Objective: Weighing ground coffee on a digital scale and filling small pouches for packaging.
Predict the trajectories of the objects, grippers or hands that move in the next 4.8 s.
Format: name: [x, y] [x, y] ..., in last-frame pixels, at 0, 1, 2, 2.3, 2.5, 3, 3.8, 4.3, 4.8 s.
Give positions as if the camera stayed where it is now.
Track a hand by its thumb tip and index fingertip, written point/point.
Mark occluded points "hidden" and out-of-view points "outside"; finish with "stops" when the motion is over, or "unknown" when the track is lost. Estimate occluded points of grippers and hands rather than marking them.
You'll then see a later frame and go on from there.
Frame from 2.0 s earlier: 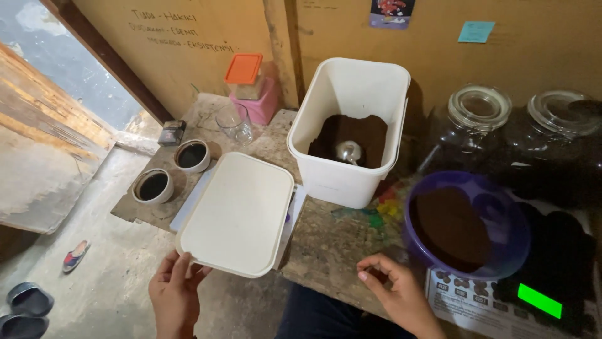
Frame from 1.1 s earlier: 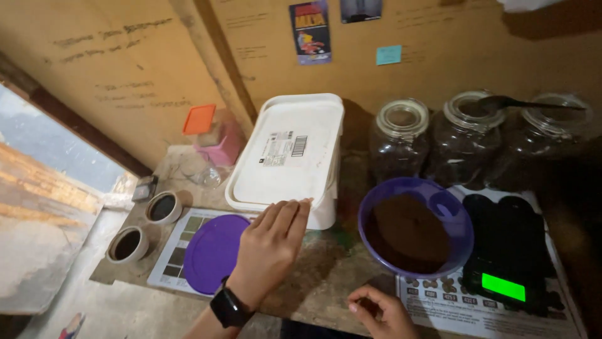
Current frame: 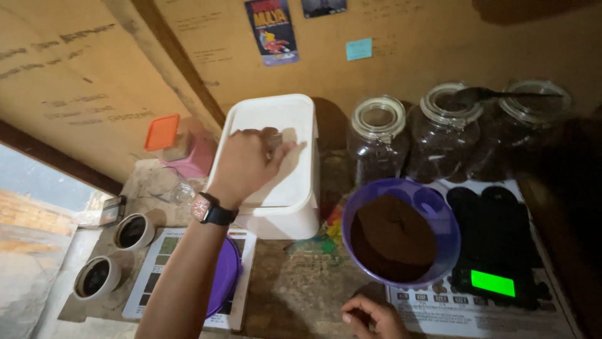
black foil-lined pouch: hidden outside outside outside outside outside [449, 295] [443, 226] [463, 173]
left hand: [294, 144]/[272, 150] [361, 243]/[343, 214] [346, 242]/[342, 223] [346, 242]/[343, 221] [351, 246]/[348, 222] [362, 262]/[346, 225] [382, 243]/[383, 251] [409, 224]/[395, 237] [442, 208]/[428, 203]
right hand: [345, 314]/[344, 316] [352, 326]/[350, 325] outside outside outside outside [496, 278]/[493, 263] [439, 244]/[447, 230] [425, 235]/[442, 216]

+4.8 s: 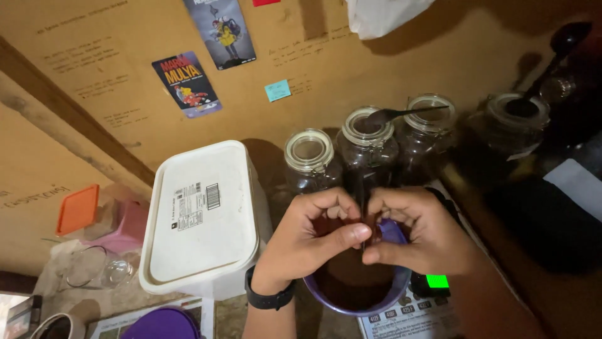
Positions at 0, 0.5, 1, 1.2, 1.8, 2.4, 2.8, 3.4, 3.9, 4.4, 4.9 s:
black foil-lined pouch: [364, 202] [325, 165] [326, 138] [330, 147] [328, 159] [331, 168] [345, 154] [314, 151] [334, 146] [323, 159] [310, 164]
left hand: [367, 230]/[355, 228] [349, 225]/[337, 217] [348, 213]/[342, 210] [351, 219]/[344, 212] [352, 229]/[346, 221] [339, 214]/[332, 221] [316, 206]/[311, 216] [335, 202]/[327, 214] [346, 206]/[336, 213] [334, 185]/[323, 150] [326, 182]/[270, 151]
right hand: [361, 258]/[372, 235] [343, 248]/[358, 224] [342, 226]/[357, 213] [345, 234]/[360, 218] [351, 242]/[363, 226] [351, 222]/[365, 222] [360, 201]/[369, 215] [347, 200]/[365, 208] [367, 191]/[365, 183] [350, 190]/[355, 191] [371, 168]/[374, 179]

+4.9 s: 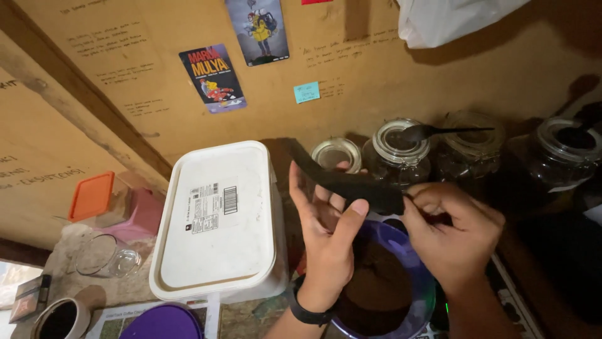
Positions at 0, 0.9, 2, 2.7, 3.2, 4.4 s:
black foil-lined pouch: [348, 185] [341, 174] [350, 182] [362, 187] [363, 218] [333, 214]
left hand: [360, 203]/[299, 159] [278, 188]/[262, 165] [270, 202]/[279, 204] [285, 202]/[291, 207] [276, 226]/[278, 230] [294, 239]/[283, 160]
right hand: [408, 189]/[412, 203] [396, 191]/[433, 217] [398, 190]/[435, 216] [409, 191]/[444, 223] [406, 222]/[417, 267] [357, 249]/[367, 267]

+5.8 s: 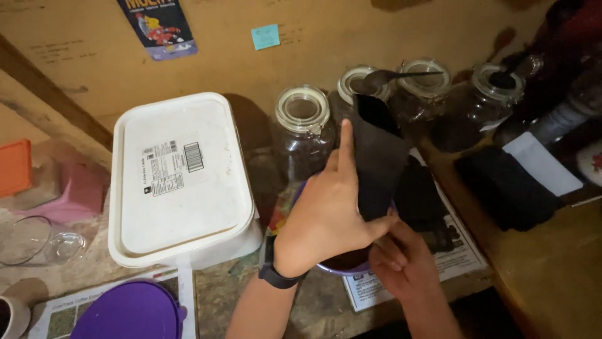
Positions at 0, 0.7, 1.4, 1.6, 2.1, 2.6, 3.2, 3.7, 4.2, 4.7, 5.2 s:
black foil-lined pouch: [378, 158] [326, 129] [324, 124] [318, 122] [339, 149] [325, 165] [318, 196] [325, 206] [335, 206] [336, 209] [329, 208]
black plastic spoon: [397, 75] [397, 75] [412, 91] [395, 162] [386, 194] [377, 225] [400, 214] [384, 210] [429, 209] [395, 222] [373, 231]
left hand: [394, 214]/[344, 118] [367, 184]/[335, 127] [325, 137]/[357, 114] [318, 137]/[348, 108] [332, 150]/[362, 141] [335, 163]/[349, 163] [339, 190]/[350, 189] [347, 204]/[349, 200] [331, 196]/[345, 191] [325, 196]/[346, 187] [322, 196]/[340, 189]
right hand: [386, 220]/[384, 212] [400, 161]/[400, 145] [426, 107]/[418, 92] [422, 170]/[407, 158] [366, 229]/[366, 232] [389, 222]/[385, 229] [432, 218]/[414, 211] [401, 220]/[390, 222] [483, 242]/[458, 224] [367, 231]/[368, 233] [387, 230]/[388, 237]

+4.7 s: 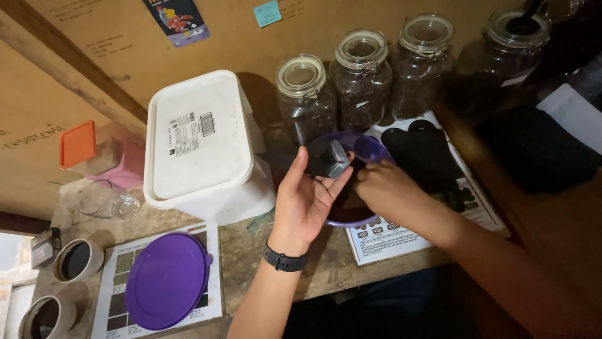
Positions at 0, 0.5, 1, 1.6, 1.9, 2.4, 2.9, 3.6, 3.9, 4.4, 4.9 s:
black foil-lined pouch: [315, 160] [310, 161] [308, 157] [314, 163] [320, 167] [316, 165] [308, 166] [305, 162] [310, 162] [328, 165] [327, 173]
black plastic spoon: [372, 179] [363, 188] [389, 173] [357, 161] [362, 160] hidden hidden [397, 174] [398, 161] [349, 162] [404, 142]
left hand: [301, 147]/[326, 142] [300, 149]/[322, 144] [311, 150]/[325, 145] [327, 155]/[335, 154] [313, 157]/[331, 146] [298, 153]/[325, 141] [295, 157]/[319, 145] [309, 154]/[326, 144] [317, 156]/[327, 151] [319, 158]/[337, 151] [304, 169]/[336, 154]
right hand: [366, 192]/[366, 194] [377, 186]/[379, 193] [416, 172]/[403, 168] [382, 167]/[366, 158] [399, 173]/[391, 161] [378, 179]/[375, 173] [368, 180]/[371, 185] [428, 166]/[415, 163] [430, 153]/[415, 151] [377, 168]/[363, 155] [460, 151]/[435, 149]

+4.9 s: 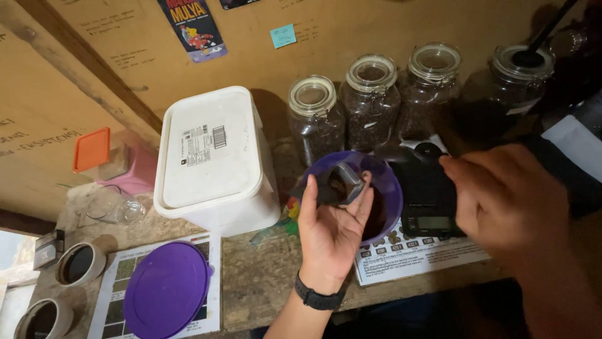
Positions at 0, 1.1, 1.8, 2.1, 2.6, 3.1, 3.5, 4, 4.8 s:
black foil-lined pouch: [334, 186] [350, 192] [362, 189] [370, 189] [362, 200] [364, 186] [385, 180] [449, 155] [440, 165]
black plastic spoon: [414, 157] hidden hidden hidden hidden hidden hidden [367, 198] [367, 198]
left hand: [313, 180]/[343, 167] [313, 192]/[363, 204] [349, 214]/[343, 195] [338, 201]/[334, 190] [334, 205]/[347, 197] [338, 199]/[340, 196] [343, 197]/[345, 189] [349, 204]/[352, 191] [343, 203]/[347, 193]
right hand: [465, 171]/[441, 168] [376, 191]/[368, 183] [396, 169]/[392, 174] [405, 175]/[392, 176] [400, 190]/[385, 188] [390, 188]/[391, 194] [406, 184]/[411, 194] [466, 171]/[470, 174] [447, 189]/[462, 178]

